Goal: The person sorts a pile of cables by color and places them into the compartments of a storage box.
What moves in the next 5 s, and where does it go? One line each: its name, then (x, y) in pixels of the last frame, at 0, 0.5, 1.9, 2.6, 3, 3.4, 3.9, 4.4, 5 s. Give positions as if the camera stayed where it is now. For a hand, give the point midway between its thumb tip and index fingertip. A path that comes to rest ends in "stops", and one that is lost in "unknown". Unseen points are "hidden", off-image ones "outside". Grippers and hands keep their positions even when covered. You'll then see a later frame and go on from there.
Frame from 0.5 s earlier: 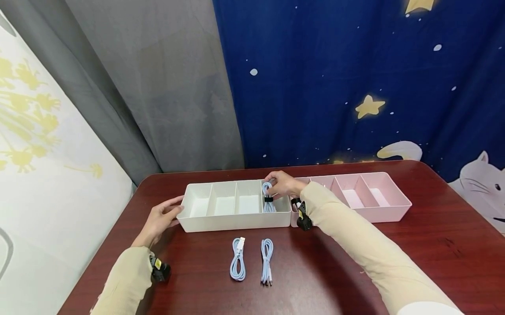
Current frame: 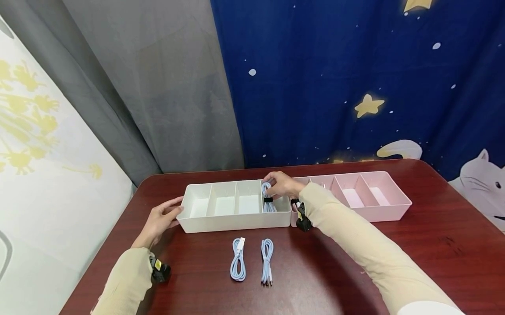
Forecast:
right hand: (259, 190) (260, 191) (260, 192) (261, 193) (264, 193) (267, 190) (267, 194) (267, 205) (264, 236)

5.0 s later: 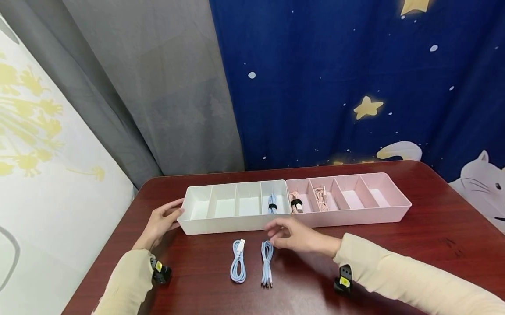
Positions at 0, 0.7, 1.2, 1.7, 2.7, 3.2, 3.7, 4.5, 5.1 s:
light blue bundled cable: (267, 262) (267, 262) (267, 262) (267, 262) (266, 262) (269, 272) (268, 273) (268, 270) (268, 268)
right hand: (264, 237) (267, 243) (263, 245) (260, 248) (260, 251) (263, 253) (264, 254) (262, 249) (262, 250)

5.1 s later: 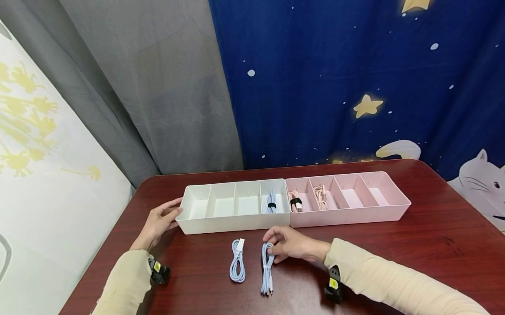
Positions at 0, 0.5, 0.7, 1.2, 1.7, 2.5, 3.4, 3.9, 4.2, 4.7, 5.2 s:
light blue bundled cable: (267, 268) (269, 269) (269, 268) (270, 264) (275, 255) (269, 230) (261, 203) (256, 195) (252, 192) (247, 194) (246, 197)
right hand: (262, 249) (262, 250) (262, 250) (262, 246) (267, 237) (261, 212) (253, 186) (250, 179) (246, 176) (241, 179) (240, 184)

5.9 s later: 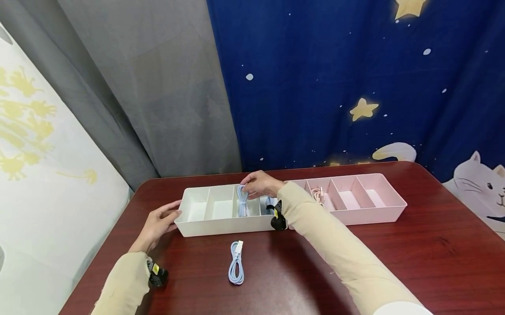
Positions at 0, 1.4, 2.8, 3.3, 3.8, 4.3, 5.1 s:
right hand: (237, 190) (234, 197) (233, 194) (234, 192) (235, 191) (229, 198) (223, 225)

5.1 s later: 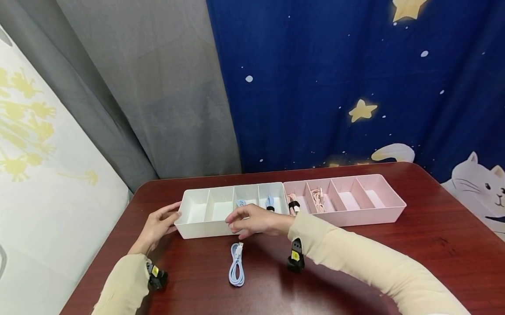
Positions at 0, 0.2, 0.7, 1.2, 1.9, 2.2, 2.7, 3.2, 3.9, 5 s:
right hand: (224, 226) (225, 232) (229, 242) (230, 243) (230, 246) (229, 248) (229, 249) (229, 251) stops

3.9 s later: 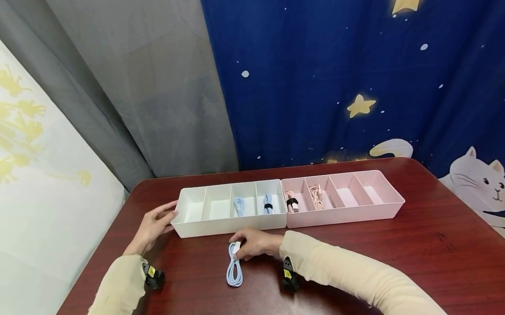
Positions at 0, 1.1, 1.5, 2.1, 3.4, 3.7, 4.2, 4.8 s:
light blue cable with white plug: (234, 262) (235, 264) (235, 265) (236, 265) (235, 261) (236, 263) (237, 254) (237, 234)
right hand: (226, 254) (228, 254) (227, 254) (226, 253) (224, 249) (224, 251) (223, 243) (224, 224)

